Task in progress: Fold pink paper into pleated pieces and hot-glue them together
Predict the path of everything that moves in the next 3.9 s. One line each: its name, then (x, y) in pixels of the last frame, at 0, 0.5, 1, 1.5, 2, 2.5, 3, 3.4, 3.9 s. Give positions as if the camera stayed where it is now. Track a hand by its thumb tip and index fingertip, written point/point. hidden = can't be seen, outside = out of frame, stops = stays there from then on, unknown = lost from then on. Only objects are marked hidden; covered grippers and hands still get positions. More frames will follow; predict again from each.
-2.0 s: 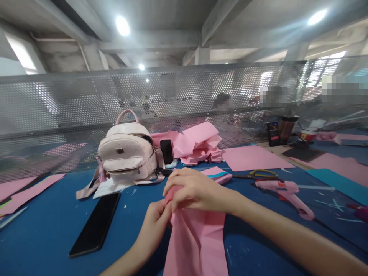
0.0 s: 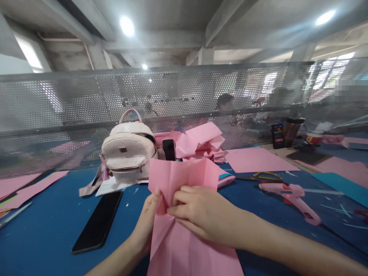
creased pink paper sheet: (187, 224) (181, 226) (184, 224) (187, 226) (187, 226) (172, 206) (175, 233) (203, 238) (208, 236)
left hand: (161, 191)/(162, 204) (164, 190)/(160, 208) (170, 188)/(170, 206) (174, 194)/(164, 212) (177, 196)/(163, 215) (160, 184)/(145, 203) (161, 187)/(154, 204) (170, 199)/(164, 207) (171, 197)/(167, 219)
right hand: (176, 218)/(174, 219) (173, 226)/(163, 217) (185, 187)/(182, 172) (186, 178)/(192, 178) (184, 179)/(189, 179) (188, 167)/(182, 157) (178, 202)/(164, 210) (177, 200)/(170, 213) (178, 198)/(174, 211)

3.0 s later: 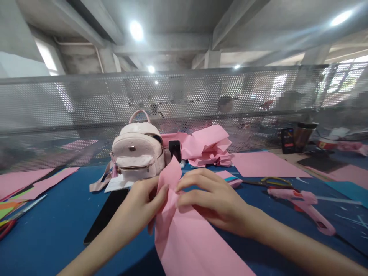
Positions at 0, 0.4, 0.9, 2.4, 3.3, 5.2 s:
creased pink paper sheet: (187, 230) (214, 237) (219, 235) (192, 222) (196, 214) (192, 222)
left hand: (172, 186)/(165, 202) (181, 197)/(175, 206) (182, 196)/(177, 216) (181, 187)/(183, 197) (184, 193)/(177, 187) unknown
right hand: (189, 200)/(177, 207) (188, 199)/(181, 211) (189, 197)/(185, 209) (188, 197)/(180, 210) (190, 189)/(186, 193) (199, 175)/(191, 169)

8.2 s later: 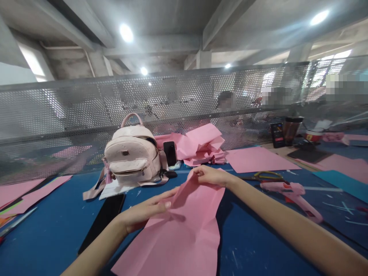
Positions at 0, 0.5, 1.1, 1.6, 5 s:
left hand: (173, 203)/(180, 190) (181, 207)/(178, 201) (183, 204)/(169, 217) (181, 208)/(176, 221) outside/(188, 267)
right hand: (193, 183)/(191, 183) (185, 181)/(180, 185) (183, 182)/(183, 185) (188, 192)/(198, 186) (200, 230)/(202, 233)

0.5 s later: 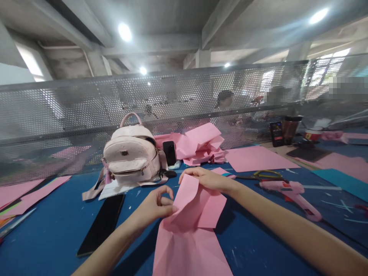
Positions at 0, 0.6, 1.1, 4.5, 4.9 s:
creased pink paper sheet: (190, 228) (187, 231) (186, 231) (183, 223) (183, 236)
left hand: (181, 207)/(177, 201) (183, 204)/(169, 217) (181, 208)/(176, 220) outside/(187, 267) (196, 244)/(188, 224)
right hand: (184, 181)/(179, 184) (183, 181)/(183, 185) (188, 191)/(197, 186) (199, 230)/(202, 233) (194, 230)/(195, 234)

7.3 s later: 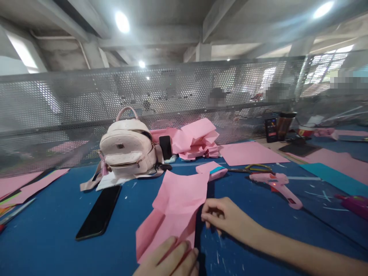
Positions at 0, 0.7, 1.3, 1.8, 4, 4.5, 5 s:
creased pink paper sheet: (174, 215) (162, 197) (163, 183) (165, 164) (184, 212) (189, 211) (185, 203)
right hand: (200, 216)/(203, 222) (178, 203)/(181, 206) (167, 182)/(167, 188) (163, 163)/(171, 171) (169, 175)/(175, 177) (171, 179)/(177, 182) (179, 185)/(174, 188)

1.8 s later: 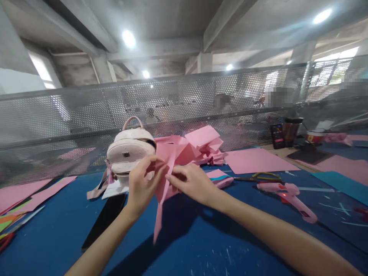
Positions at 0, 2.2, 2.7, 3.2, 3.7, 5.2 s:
creased pink paper sheet: (170, 175) (190, 226) (195, 225) (191, 217) (197, 220) (166, 257)
left hand: (164, 166)/(162, 164) (174, 191)/(177, 201) (178, 198)/(175, 213) (169, 198)/(175, 207) (174, 201)/(182, 209) (176, 227)/(178, 229)
right hand: (168, 174)/(176, 182) (174, 187)/(180, 189) (176, 191)/(182, 194) (184, 198)/(179, 201) (188, 190)/(182, 192) (188, 236)/(187, 236)

